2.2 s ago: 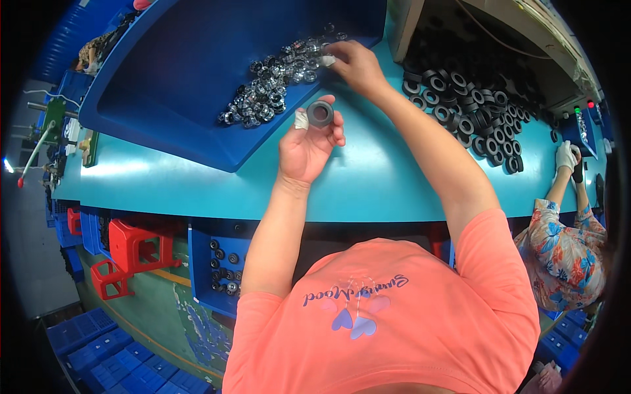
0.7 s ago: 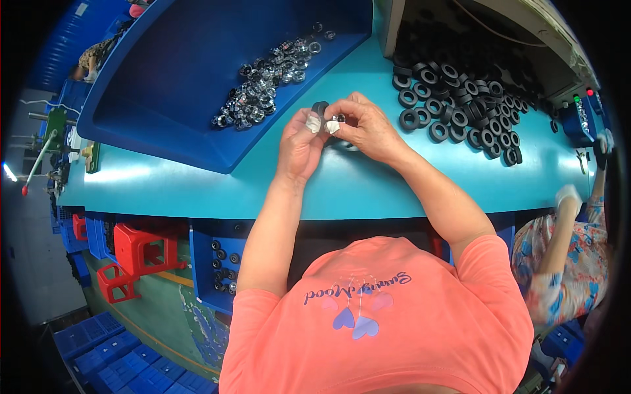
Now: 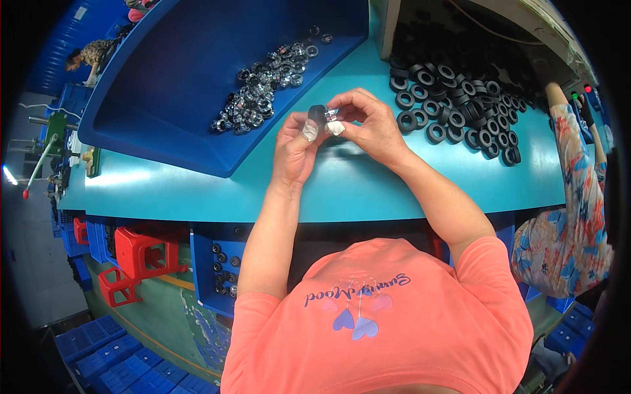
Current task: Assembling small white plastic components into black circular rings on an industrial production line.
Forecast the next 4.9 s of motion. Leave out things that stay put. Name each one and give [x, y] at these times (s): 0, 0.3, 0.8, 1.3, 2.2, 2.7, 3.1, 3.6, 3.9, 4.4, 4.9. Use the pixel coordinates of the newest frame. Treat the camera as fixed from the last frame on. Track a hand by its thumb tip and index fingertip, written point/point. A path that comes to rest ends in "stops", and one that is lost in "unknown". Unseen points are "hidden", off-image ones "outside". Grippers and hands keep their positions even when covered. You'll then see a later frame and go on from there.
black rubber ring: [317, 117] [318, 116] [311, 121] [314, 120] [321, 115] [300, 137] [218, 260] hidden hidden hidden hidden
shiny chrome wheel hub: [331, 115] [328, 116] [311, 121] [314, 120] [322, 114] [300, 136] [218, 259] hidden hidden hidden hidden
black rubber ring: hidden hidden hidden hidden hidden hidden hidden hidden [373, 83] [308, 133] [307, 134]
left hand: [310, 123]/[315, 119] [317, 122]/[318, 106] [312, 118]/[316, 112] [316, 118]/[317, 107] [333, 128]/[318, 98] [315, 145]/[292, 129] [223, 262]/[208, 253] [290, 192]/[290, 179] [343, 159]/[331, 127] [330, 141]/[312, 115] [329, 144]/[312, 116]
right hand: [332, 127]/[330, 107] [334, 125]/[330, 109] [335, 123]/[328, 99] [330, 127]/[324, 117] [339, 117]/[327, 113] [358, 95]/[349, 87] [432, 41]/[433, 36] [403, 48]/[410, 36] [372, 91]/[374, 75] [322, 88]/[317, 76] [306, 81]/[297, 71]

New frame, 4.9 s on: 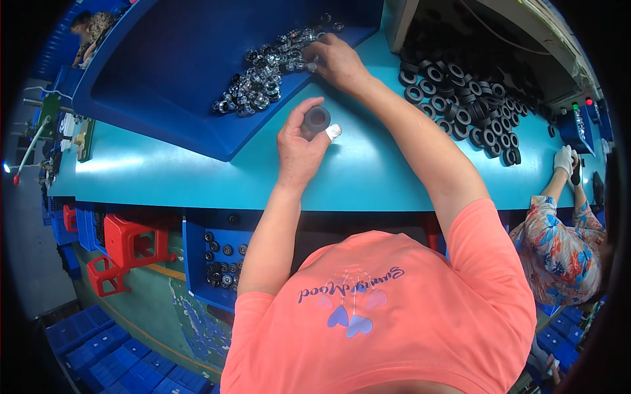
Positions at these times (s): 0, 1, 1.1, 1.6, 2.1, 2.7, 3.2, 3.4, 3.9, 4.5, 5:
black rubber ring: [317, 119] [322, 119] [320, 119] [325, 125] [326, 126] [322, 116] [324, 117] [322, 121] [323, 122] [326, 120] [330, 123]
shiny chrome wheel hub: hidden [339, 113] [338, 116] hidden hidden [338, 111] [334, 119] [323, 121] [323, 122] [327, 119] [332, 121]
left hand: [338, 130]/[322, 101] [335, 135]/[325, 103] [335, 133]/[324, 104] [340, 131]/[325, 109] [344, 136]/[328, 112] [327, 127]/[323, 100] [333, 126]/[330, 102] [326, 122]/[327, 108] [326, 122]/[328, 108] [338, 134]/[328, 103] [338, 137]/[333, 107]
right hand: [315, 67]/[307, 57] [342, 125]/[335, 108] [343, 123]/[335, 106] [341, 130]/[327, 114] [342, 133]/[327, 114] [340, 122]/[335, 104] [342, 131]/[332, 112] [336, 131]/[330, 103] [335, 129]/[329, 118] [343, 119]/[331, 113] [340, 122]/[333, 116]

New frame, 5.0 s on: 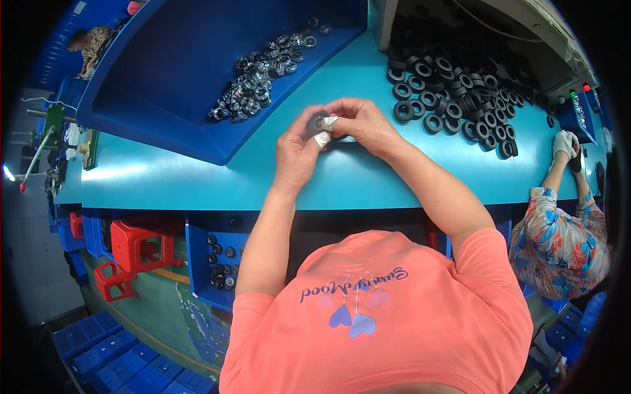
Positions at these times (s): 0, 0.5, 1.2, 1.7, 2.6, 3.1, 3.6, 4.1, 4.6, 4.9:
black rubber ring: [318, 124] [319, 125] [219, 259] hidden hidden hidden hidden hidden hidden hidden
shiny chrome wheel hub: [320, 122] [321, 123] [220, 258] hidden hidden hidden hidden hidden hidden hidden
shiny chrome wheel hub: hidden hidden hidden hidden hidden hidden [320, 78] [319, 115] [318, 121] [307, 121]
left hand: [327, 136]/[320, 108] [328, 136]/[320, 108] [226, 266]/[214, 250] [287, 187]/[288, 170] [283, 111]/[303, 94] [283, 111]/[303, 95] [286, 114]/[302, 96] [298, 119]/[311, 101] [319, 120]/[319, 104] [310, 120]/[310, 108]
right hand: [327, 122]/[321, 117] [326, 121]/[321, 119] [422, 33]/[421, 30] [407, 27]/[409, 23] [319, 50]/[316, 34] [310, 58]/[310, 45] [323, 89]/[319, 67] [324, 125]/[321, 106] [329, 127]/[322, 112] [322, 135]/[315, 115]

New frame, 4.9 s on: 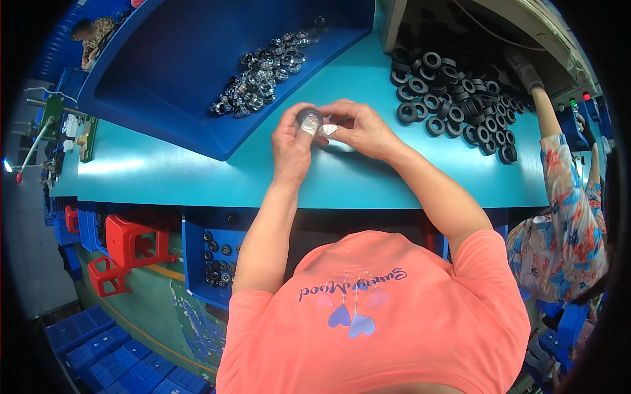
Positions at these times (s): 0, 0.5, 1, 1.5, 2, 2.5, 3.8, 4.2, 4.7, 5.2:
black rubber ring: [309, 120] [315, 117] [316, 114] [318, 118] [268, 167] hidden hidden hidden hidden hidden
shiny chrome wheel hub: [310, 120] [315, 118] [317, 113] [318, 117] [269, 166] hidden hidden hidden hidden hidden
black rubber ring: hidden hidden hidden hidden hidden hidden hidden hidden [347, 107] [275, 141]
left hand: [313, 119]/[314, 107] [316, 117]/[319, 104] [325, 123]/[314, 96] [333, 128]/[319, 103] [283, 169]/[263, 149] [248, 218]/[240, 198] [328, 159]/[333, 154] [331, 155]/[335, 149] [335, 152]/[323, 119] [289, 151]/[277, 124]
right hand: [324, 134]/[318, 114] [329, 129]/[322, 111] [333, 118]/[323, 108] [336, 107]/[324, 110] [344, 131]/[335, 122] [404, 25]/[406, 23] [392, 1]/outside [410, 2]/outside [351, 125]/[337, 66] [295, 111]/[290, 88]

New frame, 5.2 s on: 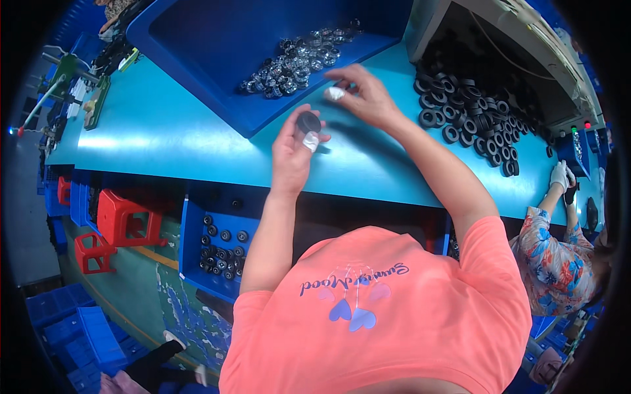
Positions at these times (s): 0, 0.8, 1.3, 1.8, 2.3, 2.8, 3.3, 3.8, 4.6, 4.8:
black rubber ring: [309, 123] [306, 127] [307, 128] [311, 134] [315, 134] [326, 119] [329, 119] [329, 120] [326, 128] [327, 126]
shiny chrome wheel hub: hidden hidden hidden [331, 65] [337, 113] [344, 113] [343, 119] [339, 121] [327, 128] [329, 126]
left hand: [322, 134]/[312, 107] [302, 141]/[303, 106] [302, 142]/[305, 110] [328, 139]/[311, 121] [329, 138]/[312, 119] [312, 120]/[325, 106] [325, 125]/[328, 106] [329, 122]/[330, 108] [331, 125]/[330, 117] [326, 122]/[332, 111]
right hand: [331, 99]/[328, 77] [446, 74]/[442, 63] [321, 71]/[316, 53] [335, 78]/[336, 64] [344, 125]/[337, 107] [344, 124]/[342, 109] [348, 129]/[345, 113] [348, 129]/[342, 115] [339, 142]/[331, 123] [340, 131]/[334, 118]

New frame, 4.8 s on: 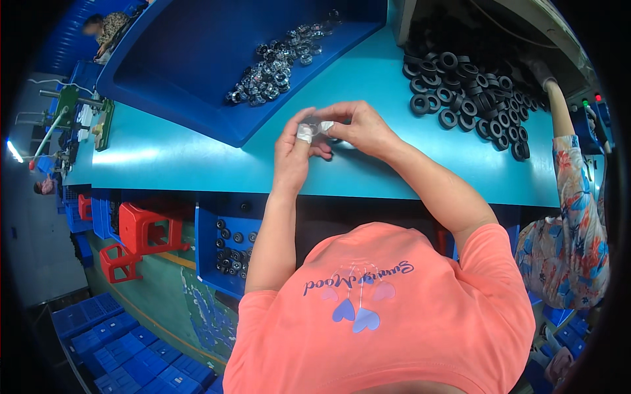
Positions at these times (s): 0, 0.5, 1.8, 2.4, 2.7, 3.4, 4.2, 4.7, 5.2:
black rubber ring: [310, 127] [315, 128] [314, 125] [317, 126] [320, 127] [324, 127] [313, 131] [217, 218] hidden
shiny chrome wheel hub: [312, 127] [315, 127] [314, 124] [318, 124] [321, 125] [326, 125] [314, 128] [217, 217] hidden
left hand: [307, 124]/[313, 111] [328, 135]/[316, 107] [321, 129]/[314, 111] [329, 135]/[315, 111] [331, 135]/[318, 112] [338, 137]/[323, 112] [324, 137]/[308, 121] [219, 228]/[203, 214] [305, 150]/[295, 127]
right hand: [322, 131]/[316, 118] [324, 129]/[320, 122] [326, 124]/[320, 115] [327, 115]/[320, 111] [328, 114]/[319, 110] [327, 112]/[320, 119] [326, 126]/[318, 121] [408, 76]/[406, 60] [414, 77]/[406, 46]

